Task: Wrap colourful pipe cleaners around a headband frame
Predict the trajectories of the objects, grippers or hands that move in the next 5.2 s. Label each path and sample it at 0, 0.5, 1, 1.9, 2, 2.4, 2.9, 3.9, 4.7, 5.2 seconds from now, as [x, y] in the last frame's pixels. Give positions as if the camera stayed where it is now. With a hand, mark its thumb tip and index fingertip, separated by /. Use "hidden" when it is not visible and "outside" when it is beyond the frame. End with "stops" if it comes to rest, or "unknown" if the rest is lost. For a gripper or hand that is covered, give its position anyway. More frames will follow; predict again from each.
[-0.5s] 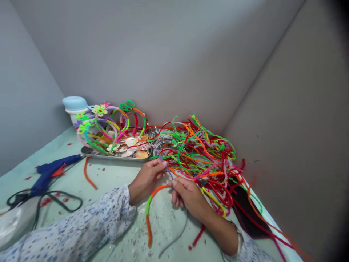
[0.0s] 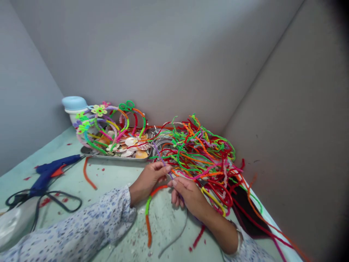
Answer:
purple pipe cleaner: [169, 173] [172, 176] [173, 177] [172, 175] [172, 175] [171, 176] [172, 176] [167, 171] [179, 163] [189, 146]
left hand: [172, 167]/[168, 174] [170, 165]/[171, 167] [169, 163]/[169, 166] [170, 166]/[168, 171] [169, 164]/[167, 169] [166, 160]/[169, 165] [172, 167]/[171, 171] [166, 159]/[168, 165] [171, 166]/[171, 172] [181, 190]/[177, 188]
right hand: [172, 180]/[168, 187] [174, 180]/[169, 186] [172, 180]/[167, 188] [173, 180]/[168, 186] [173, 180]/[168, 187] [173, 181]/[168, 188] [174, 179]/[169, 185] [173, 182]/[170, 191] [180, 176]/[175, 178] [182, 172]/[178, 177]

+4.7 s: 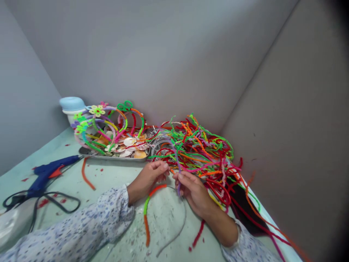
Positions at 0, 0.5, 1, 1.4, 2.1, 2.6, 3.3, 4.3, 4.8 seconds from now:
purple pipe cleaner: [178, 162] [187, 146] [191, 146] [192, 146] [192, 145] [192, 145] [195, 144] [210, 146] [208, 146]
left hand: [169, 165]/[169, 171] [179, 189]/[175, 187] [178, 189]/[174, 190] [179, 191]/[175, 192] [179, 186]/[177, 190] [178, 183]/[175, 188] [181, 187]/[175, 187] [180, 189]/[177, 190] [179, 190]/[175, 190]
right hand: [179, 175]/[173, 177] [180, 171]/[176, 176] [181, 171]/[176, 173] [183, 168]/[178, 170] [184, 169]/[179, 170] [181, 171]/[177, 171] [183, 169]/[179, 170] [186, 167]/[181, 168] [186, 167]/[182, 168]

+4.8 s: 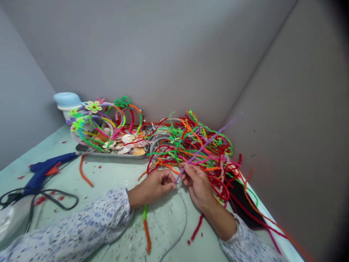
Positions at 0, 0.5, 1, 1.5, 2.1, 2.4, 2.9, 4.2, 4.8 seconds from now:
purple pipe cleaner: [207, 143] [207, 143] [203, 143] [202, 143] [192, 148] [176, 185] [169, 200] [208, 197] [210, 196]
left hand: [178, 186]/[174, 187] [180, 192]/[175, 189] [178, 190]/[175, 192] [177, 188]/[176, 191] [176, 180]/[175, 183] [168, 163]/[172, 165] [168, 164]/[168, 171] [166, 162]/[165, 165] [164, 161]/[163, 162]
right hand: [185, 164]/[181, 165] [186, 163]/[181, 164] [184, 166]/[179, 167] [184, 164]/[180, 166] [183, 167]/[179, 170] [173, 205]/[176, 211] outside/[199, 258] [184, 180]/[181, 190] [186, 180]/[183, 190]

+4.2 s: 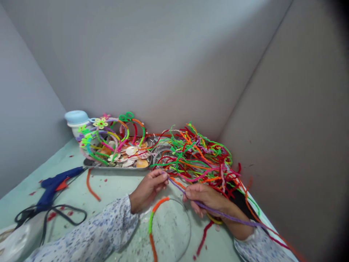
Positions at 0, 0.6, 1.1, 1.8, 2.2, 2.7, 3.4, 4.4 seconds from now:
purple pipe cleaner: [210, 210] [212, 208] [211, 191] [208, 174] [213, 172] [209, 170] [196, 164] [191, 161]
headband frame partly wrapped in orange and green: [168, 199] [168, 199] [168, 199] [168, 199] [170, 198] [179, 197] stops
left hand: [169, 175]/[167, 177] [167, 174]/[166, 175] [168, 174]/[168, 177] [175, 181]/[173, 187] [170, 204]/[167, 196] [179, 199]/[176, 197] [180, 198]/[178, 194] [179, 197]/[175, 203]
right hand: [186, 192]/[184, 202] [188, 192]/[186, 202] [195, 180]/[191, 193] [185, 178]/[184, 178] [184, 180]/[184, 179] [184, 184]/[182, 181] [180, 186]/[178, 183] [178, 189]/[178, 187]

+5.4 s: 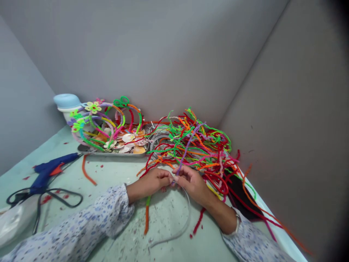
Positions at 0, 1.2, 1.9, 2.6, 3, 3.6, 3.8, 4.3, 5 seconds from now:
purple pipe cleaner: [187, 146] [194, 149] [189, 150] [187, 148] [187, 148] [188, 147] [191, 148] [196, 149] [195, 149]
left hand: [174, 182]/[173, 187] [173, 183]/[172, 183] [173, 184]/[170, 185] [172, 185]/[170, 188] [173, 191]/[173, 187] [176, 186]/[171, 181] [176, 185]/[171, 181] [176, 187]/[171, 180] [178, 188]/[171, 182]
right hand: [174, 177]/[174, 174] [174, 175]/[175, 178] [174, 173]/[175, 181] [173, 176]/[174, 179] [174, 175]/[174, 178] [175, 174]/[175, 176] [174, 177]/[175, 175] [174, 178]/[176, 180] [175, 178]/[175, 178]

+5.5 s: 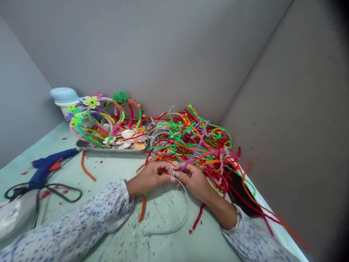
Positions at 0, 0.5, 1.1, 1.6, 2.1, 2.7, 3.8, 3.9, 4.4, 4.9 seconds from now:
purple pipe cleaner: [198, 146] [205, 147] [202, 140] [216, 157] [225, 167] [228, 170] [219, 166] [226, 164] [244, 174] [235, 206]
left hand: [176, 180]/[171, 178] [177, 178]/[171, 176] [176, 170]/[169, 178] [175, 176]/[171, 179] [174, 175]/[171, 178] [177, 174]/[172, 178] [172, 171]/[172, 177] stops

